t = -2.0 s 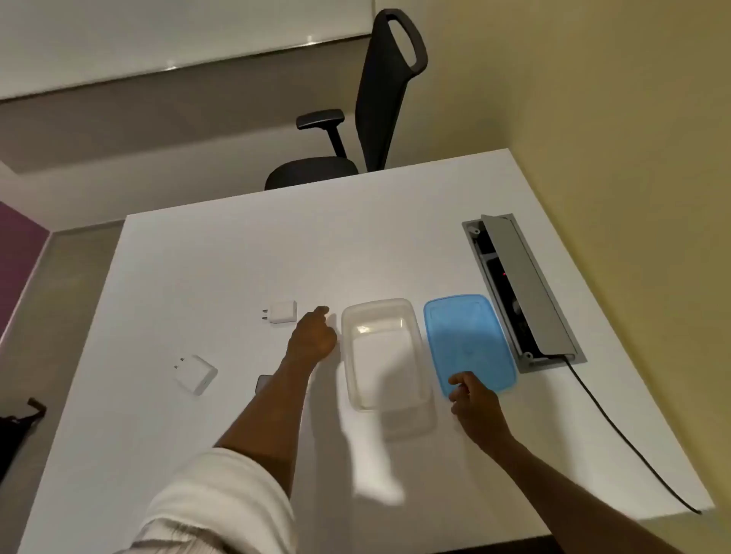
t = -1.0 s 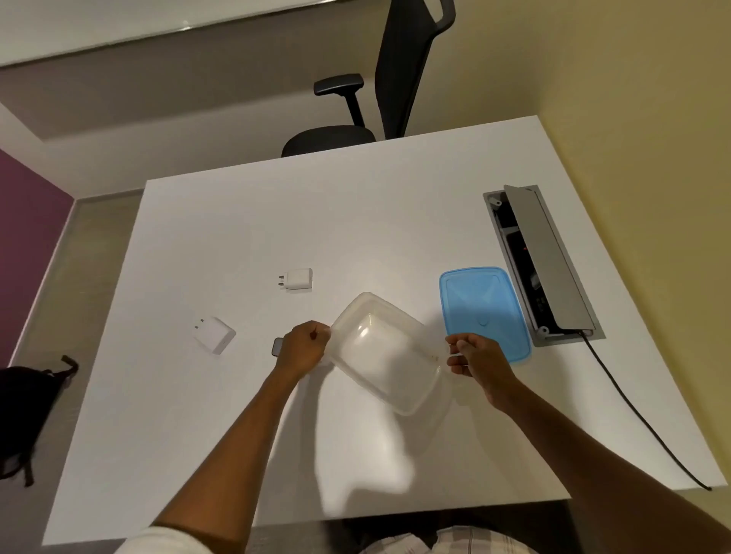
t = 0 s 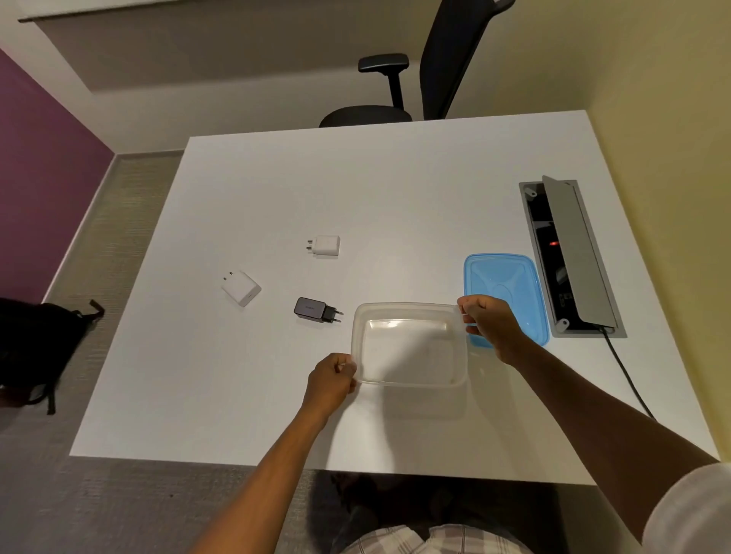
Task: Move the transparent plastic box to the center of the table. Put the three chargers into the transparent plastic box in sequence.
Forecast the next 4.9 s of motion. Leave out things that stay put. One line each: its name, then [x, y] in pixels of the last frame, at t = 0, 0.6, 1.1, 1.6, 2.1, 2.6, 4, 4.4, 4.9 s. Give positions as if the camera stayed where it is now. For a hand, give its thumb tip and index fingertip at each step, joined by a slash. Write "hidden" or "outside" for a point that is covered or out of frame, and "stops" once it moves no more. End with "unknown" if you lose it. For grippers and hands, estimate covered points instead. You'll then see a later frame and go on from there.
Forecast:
black charger: [314, 310] [314, 310] [302, 308] [303, 302] [302, 305] [295, 325] [358, 340] stops
small white charger: [326, 244] [326, 244] [326, 244] [326, 244] [326, 244] [326, 244] [326, 244] [323, 247] [334, 257]
left hand: [349, 365]/[355, 367] [307, 374]/[311, 368] [289, 373]/[272, 348] stops
right hand: [467, 302]/[460, 307] [459, 275]/[451, 270] [310, 315]/[317, 314] [293, 309]/[307, 295] [298, 321]/[303, 295] [281, 346]/[295, 312] [360, 330]/[364, 317] [336, 256]/[314, 238] [334, 259]/[324, 249]

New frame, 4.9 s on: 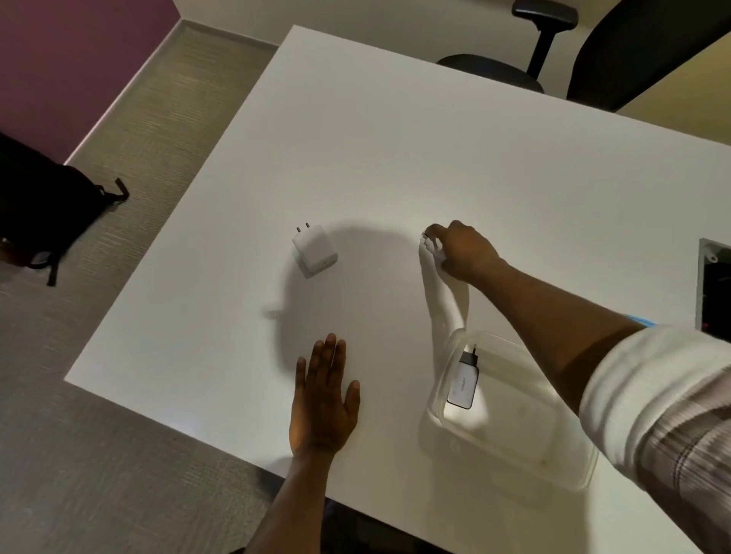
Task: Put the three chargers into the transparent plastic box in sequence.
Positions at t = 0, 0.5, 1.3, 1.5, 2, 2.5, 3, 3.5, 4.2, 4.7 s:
transparent plastic box: [514, 411] [514, 411] [514, 411] [514, 411] [514, 411] [514, 411] [514, 411] [514, 411] [521, 396] [515, 395]
small white charger: [434, 247] [513, 351] [487, 391] [488, 391] hidden hidden hidden hidden [492, 399] [492, 399]
large white charger: [315, 250] [315, 250] [315, 250] [315, 250] [315, 250] [309, 242] [361, 279] [447, 330] [556, 414] [521, 405]
left hand: [352, 381]/[337, 344] [352, 382]/[338, 345] [352, 382]/[338, 344] [353, 383]/[339, 344] [342, 372]/[313, 339] [344, 370]/[313, 339] [341, 370]/[311, 338] [344, 373]/[315, 340] [500, 452]/[480, 337] [484, 462]/[495, 345]
right hand: [443, 253]/[432, 235] [488, 364]/[521, 327] [470, 417]/[497, 374] [476, 412]/[505, 372] [388, 285]/[396, 248] [304, 260]/[316, 220] [363, 298]/[372, 260] [436, 354]/[460, 301] [541, 441]/[583, 411] [517, 430]/[553, 401]

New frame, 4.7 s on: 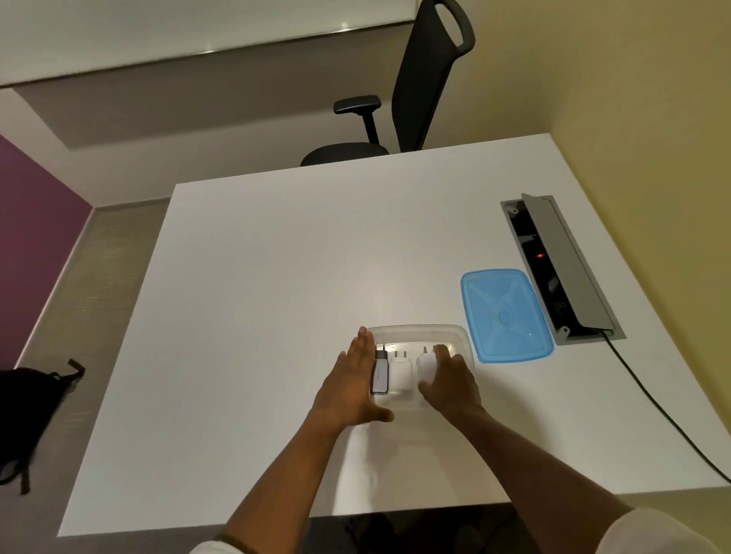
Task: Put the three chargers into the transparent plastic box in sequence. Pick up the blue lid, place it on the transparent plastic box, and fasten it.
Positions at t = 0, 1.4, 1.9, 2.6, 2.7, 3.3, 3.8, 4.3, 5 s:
blue plastic lid: [506, 315] [506, 315] [506, 315] [508, 317] [508, 318] [512, 309] [495, 282] [445, 333] [419, 360]
left hand: [396, 415]/[367, 330] [411, 389]/[369, 315] [467, 311]/[434, 264] [506, 295]/[477, 283] [507, 293]/[478, 283] [503, 274]/[474, 270] [448, 244]/[440, 247] [388, 305]/[391, 297] [382, 373]/[373, 344]
right hand: [417, 384]/[435, 352] [428, 369]/[433, 342] [528, 330]/[531, 317] [559, 348]/[561, 354] [558, 347]/[559, 353] [565, 328]/[562, 332] [562, 301]/[557, 313] [505, 357]/[500, 354] [475, 393]/[472, 374]

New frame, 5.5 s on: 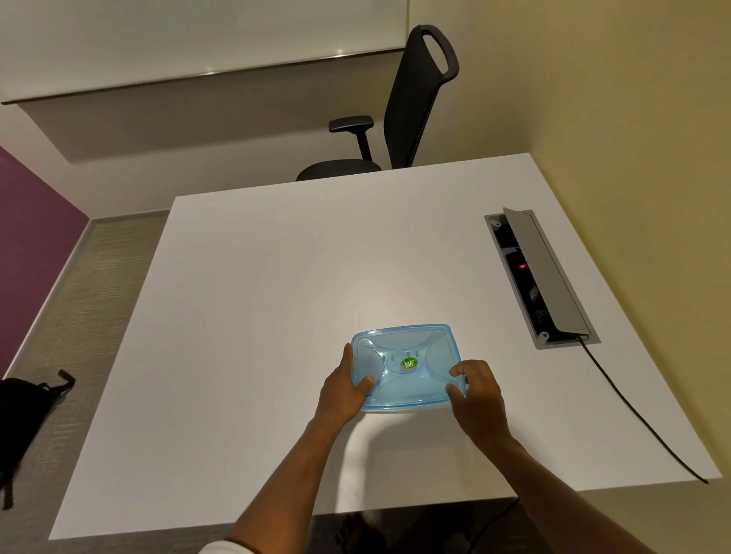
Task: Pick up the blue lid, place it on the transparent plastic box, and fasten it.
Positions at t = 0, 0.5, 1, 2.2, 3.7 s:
left hand: [376, 376]/[352, 345] [370, 378]/[362, 363] [367, 381]/[350, 392] [352, 342]/[358, 346] [402, 374]/[379, 337]
right hand: [456, 390]/[459, 376] [458, 393]/[464, 402] [459, 394]/[464, 399] [456, 335]/[462, 347] [414, 373]/[430, 337]

